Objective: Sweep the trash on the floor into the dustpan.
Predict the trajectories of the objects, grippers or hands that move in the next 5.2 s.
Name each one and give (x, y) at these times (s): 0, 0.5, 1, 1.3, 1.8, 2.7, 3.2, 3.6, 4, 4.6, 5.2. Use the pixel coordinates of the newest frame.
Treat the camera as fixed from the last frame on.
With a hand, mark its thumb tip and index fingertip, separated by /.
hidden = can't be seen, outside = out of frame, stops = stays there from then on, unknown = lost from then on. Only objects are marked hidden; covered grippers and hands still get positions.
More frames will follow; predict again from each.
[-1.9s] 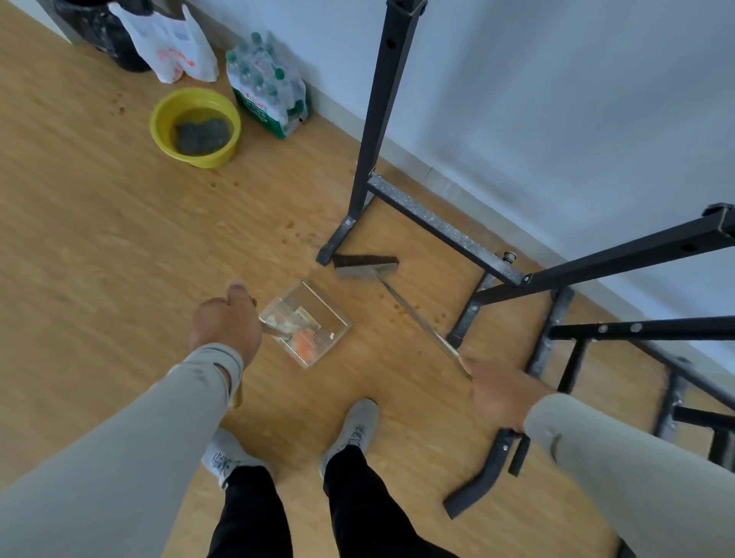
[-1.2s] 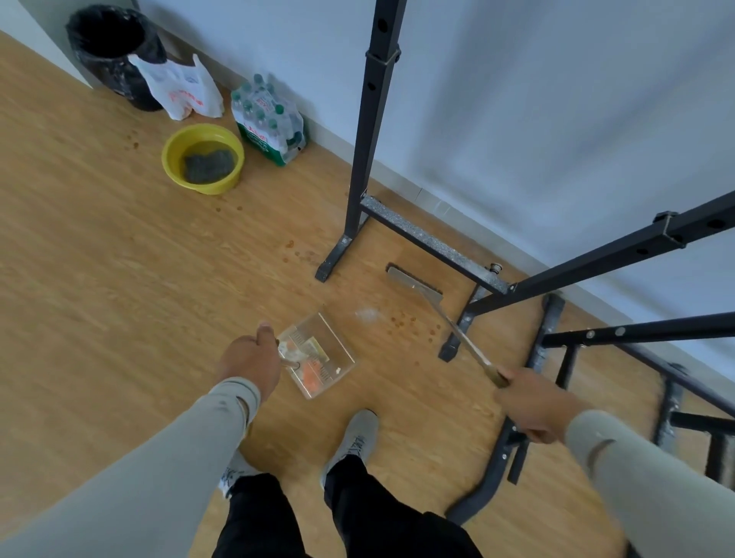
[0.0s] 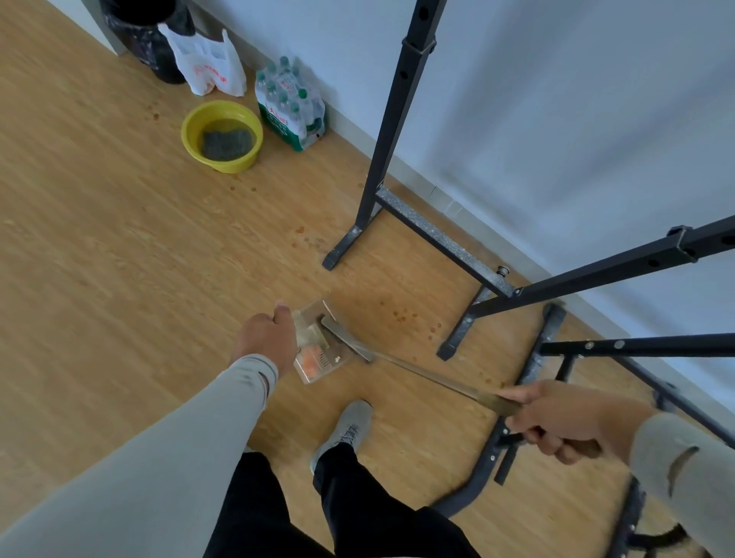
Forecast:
long-handled broom with wooden grip: (413, 369) (412, 325) (411, 350) (402, 326) (378, 434) outside (660, 519) (606, 427) (574, 502) (606, 519) outside
clear long-handled dustpan: (317, 342) (297, 357) (293, 355) (299, 354) (300, 385) (403, 533) (483, 534) (496, 514) (504, 506) (508, 513) (497, 540)
orange scrap of trash: (309, 361) (298, 377) (292, 374) (298, 375) (301, 405) outside outside (488, 538) (497, 527) (507, 534) outside
left hand: (277, 299)/(281, 336) (229, 334)/(241, 371) (230, 332)/(242, 365) (229, 326)/(239, 356) (222, 340)/(225, 378) (319, 467)/(317, 503) (433, 499)/(430, 529) (472, 467)/(461, 500) (469, 462)/(459, 494) (472, 464)/(459, 500) (476, 484)/(457, 508)
right hand: (521, 434)/(494, 401) (453, 406)/(444, 396) (516, 424)/(489, 380) (444, 412)/(438, 377) (467, 528)/(448, 484) outside outside (615, 474)/(614, 476) outside outside outside

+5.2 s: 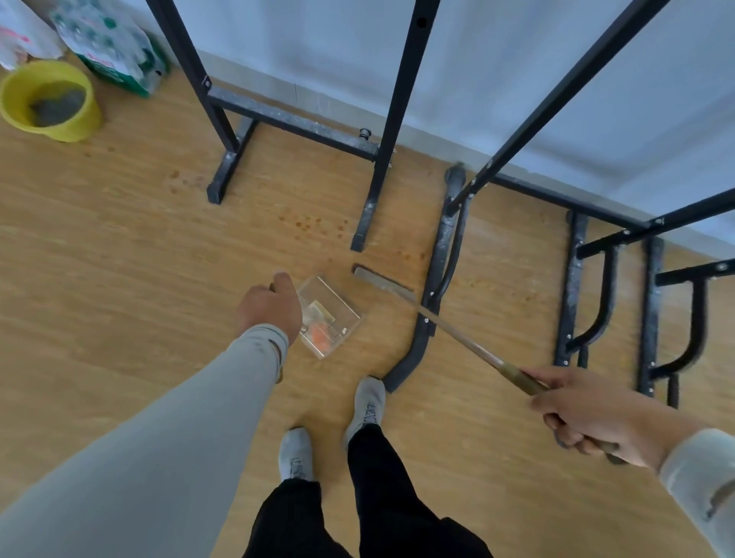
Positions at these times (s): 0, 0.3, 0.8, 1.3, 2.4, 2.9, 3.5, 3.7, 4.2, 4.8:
long-handled broom with wooden grip: (448, 328) (402, 345) (397, 392) (330, 454) (636, 525) outside outside outside (733, 311) (731, 351)
clear long-handled dustpan: (324, 316) (315, 348) (299, 380) (280, 414) (392, 528) (565, 557) outside (691, 529) (678, 396) (653, 370)
orange scrap of trash: (319, 335) (313, 368) (290, 403) (267, 436) (383, 555) outside outside (695, 554) (684, 414) (653, 388)
left hand: (276, 268)/(282, 304) (244, 318)/(253, 359) (249, 335)/(254, 369) (238, 380)/(233, 415) (354, 429)/(346, 491) (507, 490)/(503, 540) (605, 527)/outside (636, 493)/(641, 529) (649, 403)/(649, 420) (632, 357)/(616, 372)
right hand: (536, 406)/(515, 375) (443, 441)/(430, 421) (485, 514)/(468, 477) (383, 553)/(382, 519) outside outside outside outside outside outside

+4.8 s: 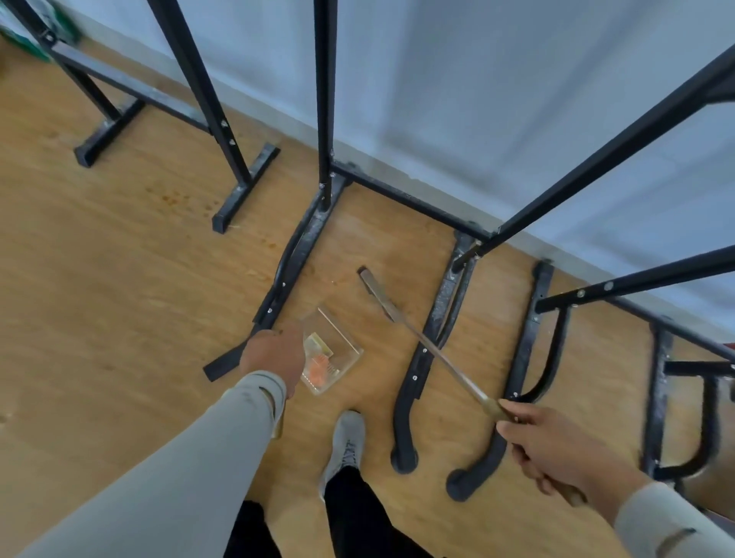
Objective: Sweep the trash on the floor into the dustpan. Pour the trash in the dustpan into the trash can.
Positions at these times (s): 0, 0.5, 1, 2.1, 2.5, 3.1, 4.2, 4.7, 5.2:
long-handled broom with wooden grip: (427, 343) (416, 281) (402, 314) (393, 315) (357, 336) (414, 347) (368, 417) (179, 435) outside
clear long-handled dustpan: (326, 350) (310, 352) (297, 351) (273, 374) (244, 407) (279, 383) (276, 387) (147, 474) outside
orange scrap of trash: (318, 369) (314, 370) (294, 371) (275, 395) (242, 431) (270, 405) (270, 412) (156, 503) outside
left hand: (287, 327)/(287, 348) (250, 353)/(258, 375) (248, 349)/(257, 364) (211, 401)/(214, 420) (187, 425)/(188, 442) (239, 371)/(241, 387) (250, 377)/(248, 393) (22, 538)/outside outside
right hand: (505, 433)/(499, 403) (438, 333)/(434, 340) (476, 381)/(471, 352) (486, 369)/(468, 343) (467, 392)/(432, 358) (468, 423)/(462, 401) (466, 484)/(435, 428) unknown

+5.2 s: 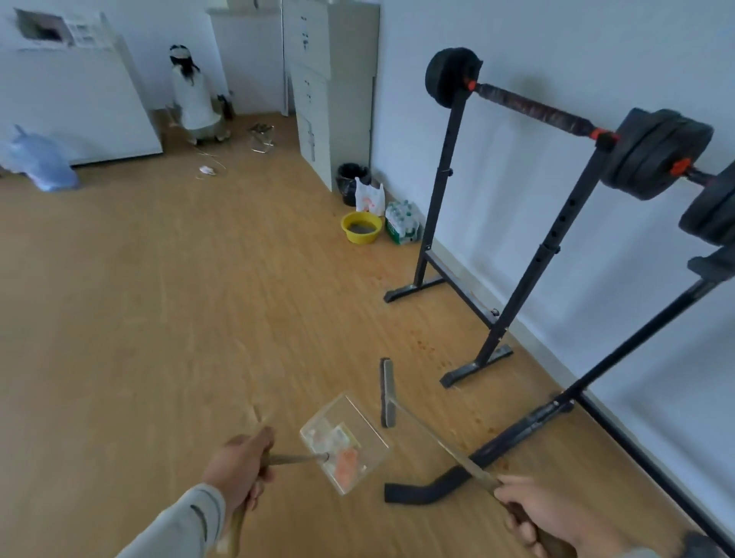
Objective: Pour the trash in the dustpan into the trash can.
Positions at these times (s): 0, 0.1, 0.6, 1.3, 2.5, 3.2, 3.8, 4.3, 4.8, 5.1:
long-handled broom with wooden grip: (431, 431) (403, 412) (332, 316) (308, 207) (290, 127) (287, 105) (288, 108) (298, 121) (300, 133) (297, 131)
clear long-handled dustpan: (343, 443) (315, 419) (258, 309) (254, 193) (260, 113) (267, 83) (270, 81) (275, 102) (285, 111) (285, 108)
orange scrap of trash: (346, 465) (317, 439) (262, 323) (258, 202) (260, 119) (265, 89) (268, 86) (274, 105) (285, 115) (283, 110)
left hand: (271, 434)/(269, 457) (245, 418)/(245, 437) (198, 317)/(208, 333) (203, 191)/(212, 202) (230, 107)/(234, 115) (241, 75)/(244, 88) (250, 71)/(249, 79) (267, 95)/(265, 98) (264, 102)/(269, 106) (273, 102)/(272, 106)
right hand: (513, 491)/(503, 483) (455, 471)/(447, 457) (370, 355)/(366, 346) (328, 228)/(322, 226) (298, 136)/(298, 137) (289, 112)/(291, 117) (289, 114)/(289, 117) (301, 127)/(300, 127) (301, 135)/(300, 139) (298, 134)/(296, 135)

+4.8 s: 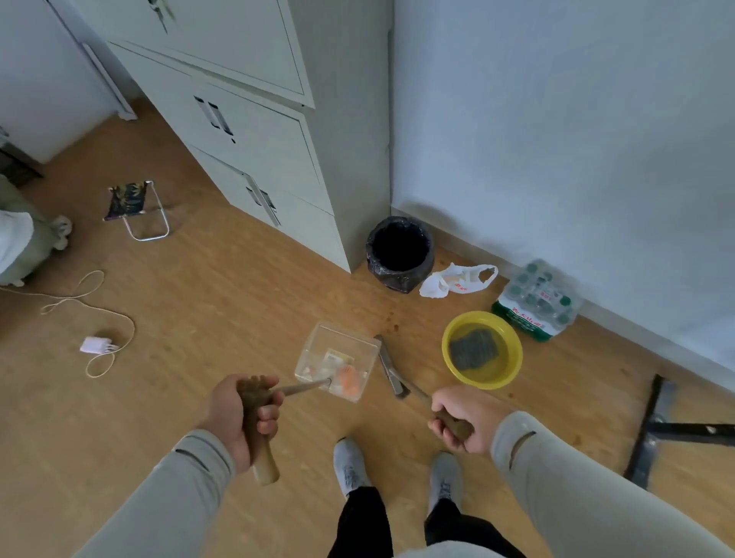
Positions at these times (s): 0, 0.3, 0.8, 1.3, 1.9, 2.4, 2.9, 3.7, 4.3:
long-handled broom with wooden grip: (411, 387) (391, 377) (395, 363) (460, 336) (567, 316) (616, 280) (597, 252) (553, 241) (609, 204)
clear long-handled dustpan: (338, 361) (326, 348) (318, 333) (358, 308) (457, 253) (498, 214) (491, 191) (445, 199) (496, 171)
orange scrap of trash: (348, 380) (331, 366) (323, 351) (360, 330) (457, 279) (492, 238) (494, 218) (454, 222) (504, 194)
left hand: (254, 379)/(277, 381) (275, 353)/(281, 366) (247, 330)/(264, 353) (304, 308)/(310, 338) (405, 260)/(408, 291) (480, 234)/(480, 259) (499, 228)/(514, 251) (487, 244)/(500, 262) (547, 230)/(561, 245)
right hand: (439, 416)/(434, 420) (414, 402)/(413, 412) (428, 389)/(430, 391) (497, 361)/(491, 363) (618, 347)/(610, 353) (646, 314)/(650, 318) (626, 281)/(616, 279) (584, 268)/(584, 268) (649, 227)/(640, 229)

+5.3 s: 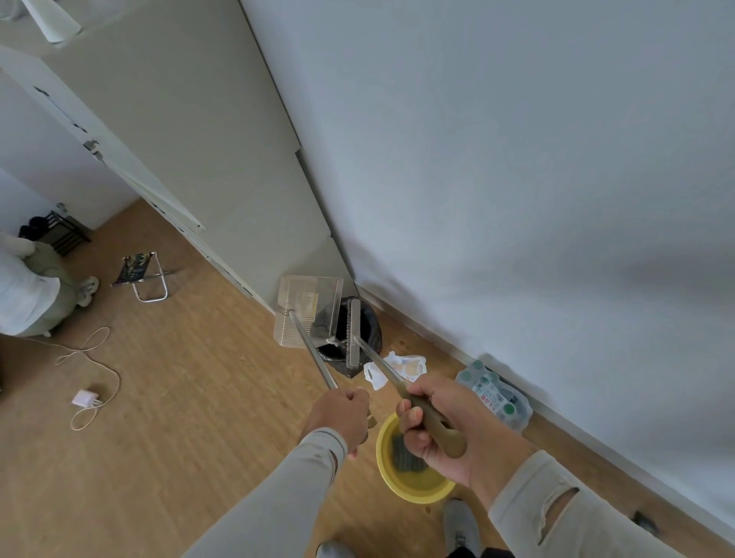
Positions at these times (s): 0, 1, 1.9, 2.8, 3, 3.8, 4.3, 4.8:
long-handled broom with wooden grip: (384, 367) (386, 367) (381, 366) (374, 369) (375, 369) (263, 491) (262, 478) (332, 429)
clear long-handled dustpan: (308, 311) (310, 295) (308, 291) (301, 298) (300, 313) (180, 461) (197, 473) (263, 433)
left hand: (360, 389)/(367, 417) (349, 423)/(345, 459) (339, 411)/(334, 447) (328, 402)/(329, 439) (300, 391)/(305, 419) (100, 451)/(108, 481) (161, 445)/(162, 470) (241, 382)/(243, 420)
right hand: (408, 396)/(401, 392) (408, 394)/(403, 387) (402, 391)/(396, 384) (395, 391)/(389, 386) (396, 394)/(393, 389) (295, 523)/(291, 530) (284, 490)/(282, 493) (346, 439)/(346, 438)

